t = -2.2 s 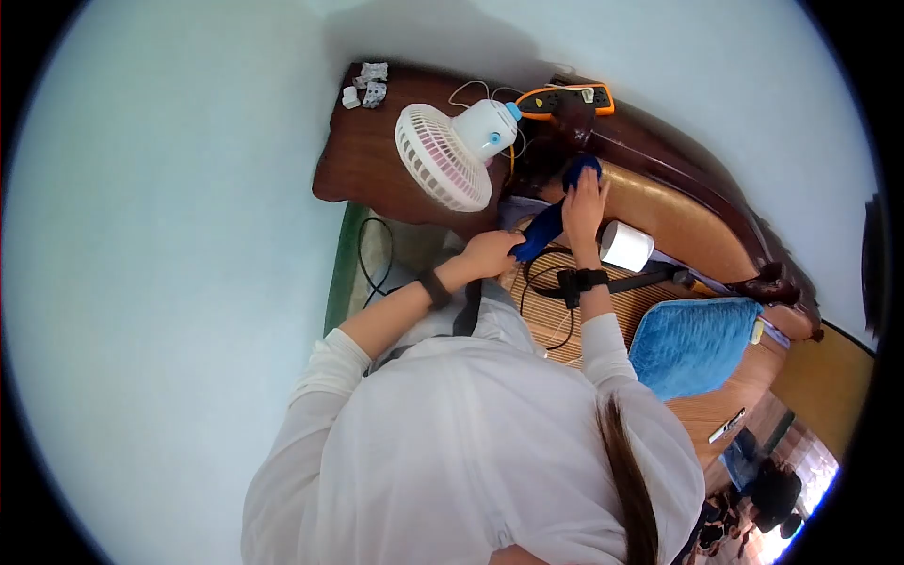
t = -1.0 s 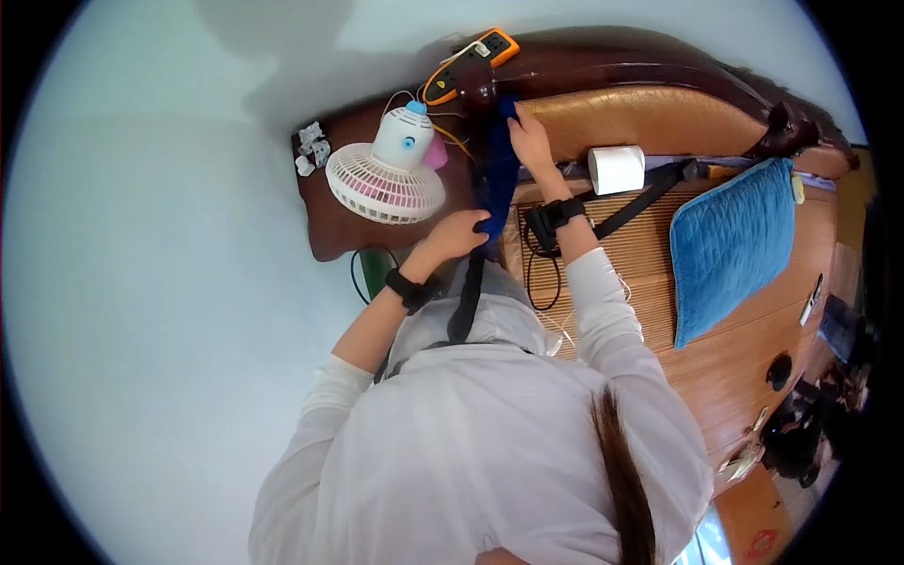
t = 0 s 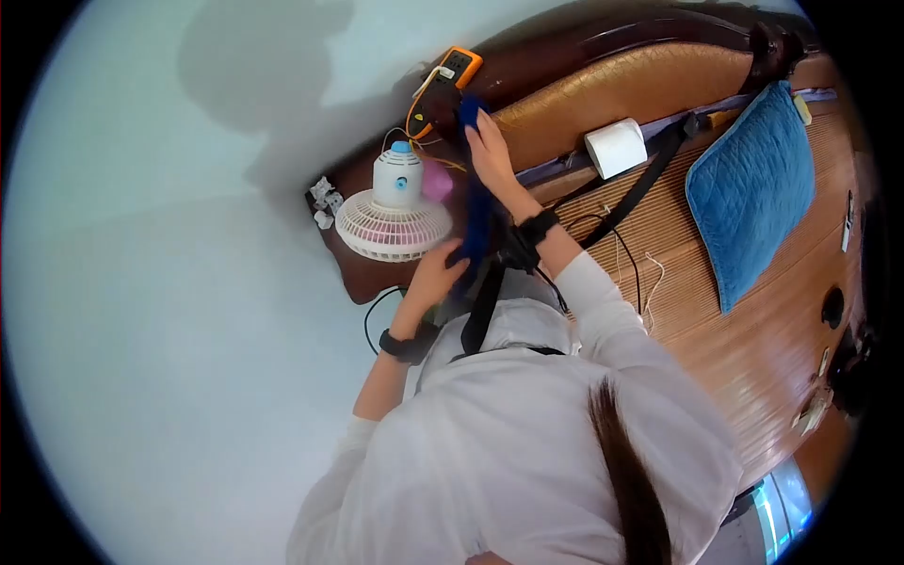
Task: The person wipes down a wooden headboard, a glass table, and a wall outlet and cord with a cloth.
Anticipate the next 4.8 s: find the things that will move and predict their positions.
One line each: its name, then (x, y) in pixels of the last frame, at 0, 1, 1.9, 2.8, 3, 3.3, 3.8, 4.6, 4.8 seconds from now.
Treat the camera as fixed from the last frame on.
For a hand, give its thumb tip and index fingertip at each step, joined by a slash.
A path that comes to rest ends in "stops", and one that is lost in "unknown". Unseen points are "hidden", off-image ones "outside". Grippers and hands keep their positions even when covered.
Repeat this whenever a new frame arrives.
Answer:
blue cloth: (479, 206) (482, 210) (473, 244) (470, 235) (469, 231) (480, 243) (483, 233) (457, 331) (468, 362)
left hand: (465, 263)/(458, 241) (469, 262)/(461, 243) (449, 290)/(446, 274) (455, 290)/(451, 279) (444, 279)/(439, 268) (463, 296)/(459, 286) (471, 291)/(466, 278) (471, 368)/(470, 359) (477, 389)/(476, 381)
right hand: (468, 128)/(474, 111) (489, 154)/(492, 139) (486, 191)/(492, 183) (482, 179)/(488, 168) (482, 180)/(489, 174) (499, 180)/(504, 176) (495, 178)/(501, 175) (451, 307)/(452, 298) (457, 338)/(458, 331)

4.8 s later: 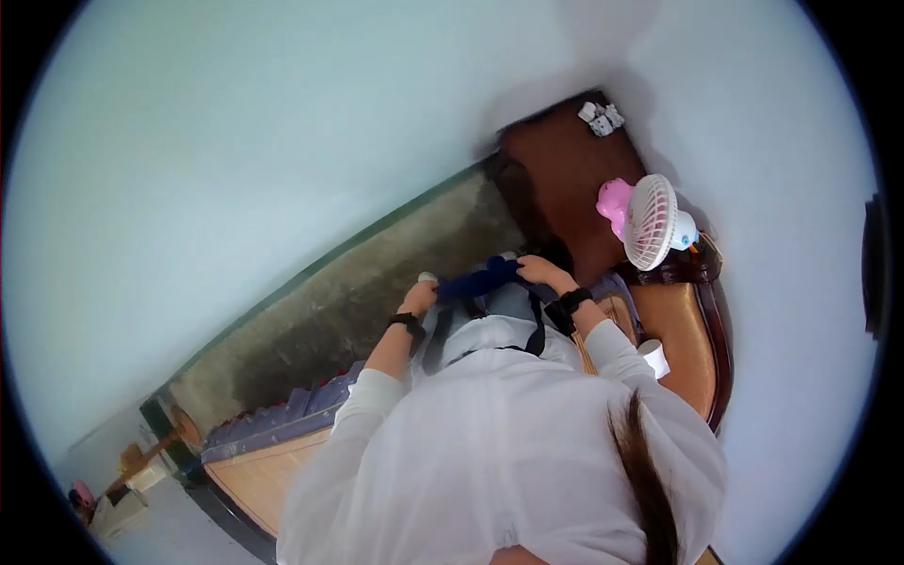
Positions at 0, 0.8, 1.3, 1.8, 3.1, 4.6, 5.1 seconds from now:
blue cloth: (477, 281) (391, 335) (305, 354) (225, 348) (198, 437) (155, 435) (148, 456)
left hand: (435, 293)/(439, 288) (378, 377)/(380, 368) (310, 361)/(314, 354) (235, 344)/(232, 342) (195, 450)/(189, 446) (163, 443)/(163, 444) (160, 459)/(161, 461)
right hand: (520, 271)/(519, 268) (404, 305)/(409, 304) (292, 345)/(290, 337) (226, 356)/(228, 345) (200, 422)/(199, 419) (144, 427)/(146, 426) (137, 452)/(138, 452)

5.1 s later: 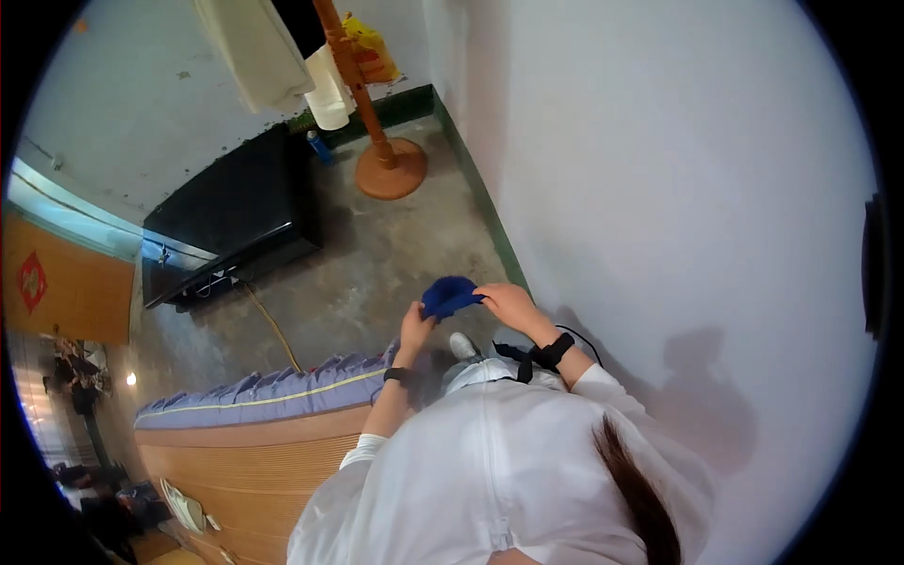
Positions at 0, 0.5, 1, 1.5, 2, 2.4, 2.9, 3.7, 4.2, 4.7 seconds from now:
blue cloth: (449, 294) (403, 296) (342, 239) (305, 240) (262, 260) (250, 210) (252, 188) (199, 242) (239, 218) (293, 177)
left hand: (432, 315)/(425, 309) (387, 318)/(384, 323) (324, 294)/(324, 293) (284, 269)/(287, 268) (254, 306)/(256, 306) (252, 238)/(255, 238) (246, 212)/(250, 212) (188, 261)/(190, 261) (229, 229)/(232, 227) (267, 192)/(271, 191)
right hand: (484, 299)/(478, 293) (407, 266)/(404, 266) (358, 213)/(356, 215) (318, 212)/(318, 212) (262, 219)/(263, 219) (251, 193)/(252, 194) (253, 177)/(254, 175) (202, 231)/(204, 232) (253, 207)/(255, 208) (314, 180)/(315, 181)

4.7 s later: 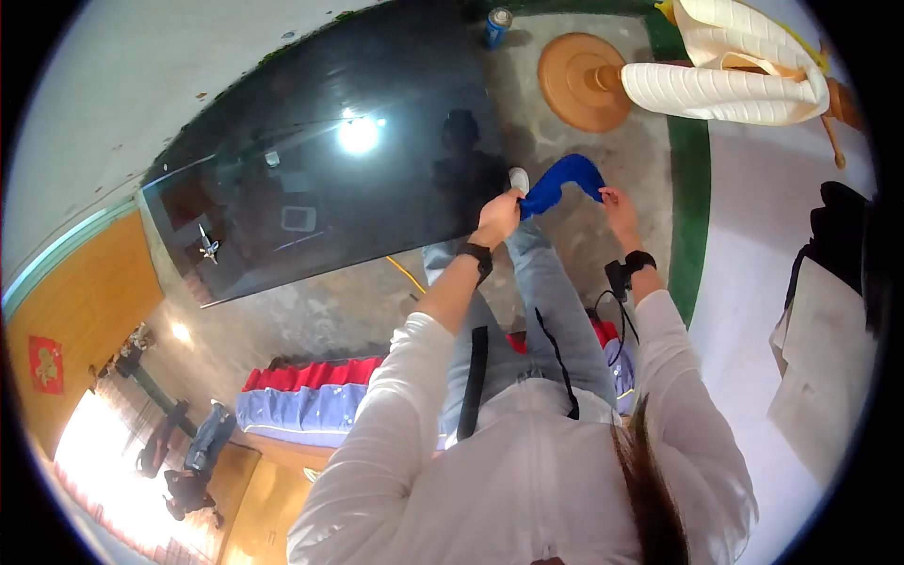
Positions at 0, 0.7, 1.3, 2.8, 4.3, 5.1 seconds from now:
blue cloth: (562, 174) (352, 253) (361, 249) (312, 245) (316, 250) (312, 213)
left hand: (517, 206)/(519, 198) (335, 278)/(333, 272) (380, 256)/(371, 232) (316, 253)/(316, 252) (307, 245)/(314, 252) (303, 206)/(312, 210)
right hand: (604, 195)/(600, 192) (361, 246)/(356, 227) (357, 262)/(362, 256) (304, 224)/(307, 214) (305, 212)/(307, 210) (293, 170)/(296, 165)

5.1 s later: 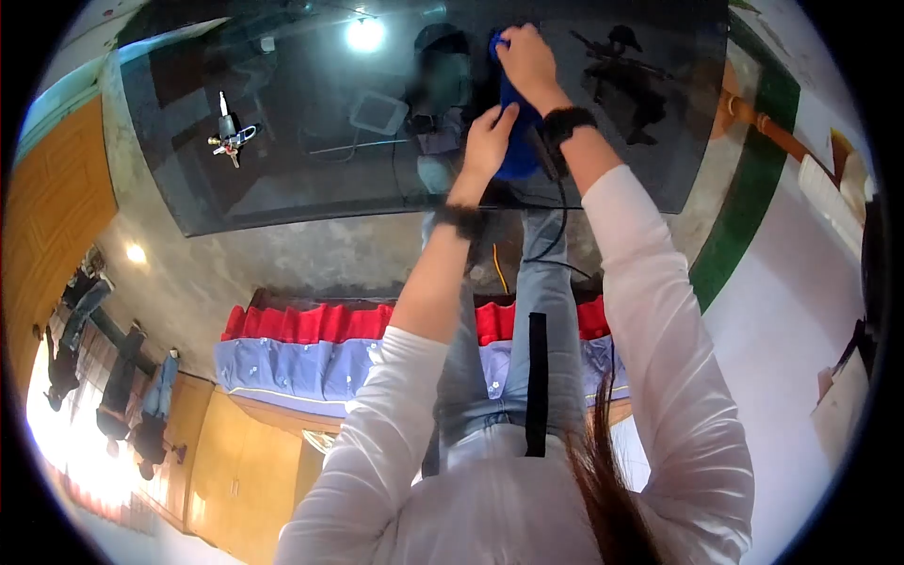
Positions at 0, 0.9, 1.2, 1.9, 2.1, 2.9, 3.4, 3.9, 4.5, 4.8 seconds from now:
blue cloth: (517, 124) (541, 199) (558, 157) (578, 167) (586, 207) (560, 207) (623, 185) (642, 173) (665, 167) (657, 212)
left hand: (515, 108)/(516, 119) (539, 203)/(531, 212) (563, 166)/(558, 178) (580, 177)/(569, 184) (589, 198)/(580, 205) (568, 227)/(554, 220) (627, 189)/(615, 191) (648, 179)/(634, 180) (672, 173)/(658, 174) (666, 211)/(651, 210)
right hand: (501, 43)/(503, 39) (536, 140)/(538, 134) (560, 94)/(563, 90) (585, 119)/(588, 116) (594, 142)/(597, 139) (586, 169)/(592, 170) (616, 138)/(617, 131) (648, 121)/(650, 117) (670, 117)/(670, 116) (663, 163)/(665, 161)

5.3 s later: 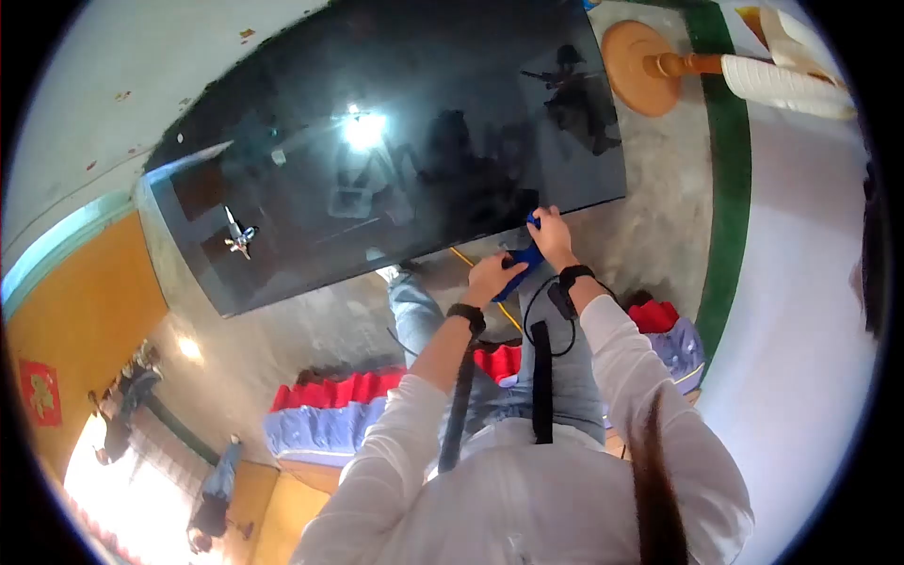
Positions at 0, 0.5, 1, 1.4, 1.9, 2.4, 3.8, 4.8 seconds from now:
blue cloth: (523, 260) (343, 328) (293, 304) (328, 258) (303, 251) (268, 219) (261, 123) (346, 272)
left hand: (527, 266)/(512, 262) (333, 329)/(326, 317) (302, 321)/(296, 312) (329, 306)/(329, 285) (309, 295)/(302, 271) (281, 262)/(272, 242) (263, 175)/(257, 147) (354, 307)/(336, 283)
right hand: (531, 225)/(537, 217) (353, 310)/(352, 299) (282, 297)/(280, 284) (331, 297)/(324, 265) (307, 286)/(299, 258) (270, 248)/(267, 227) (255, 146)/(260, 133) (352, 293)/(352, 281)

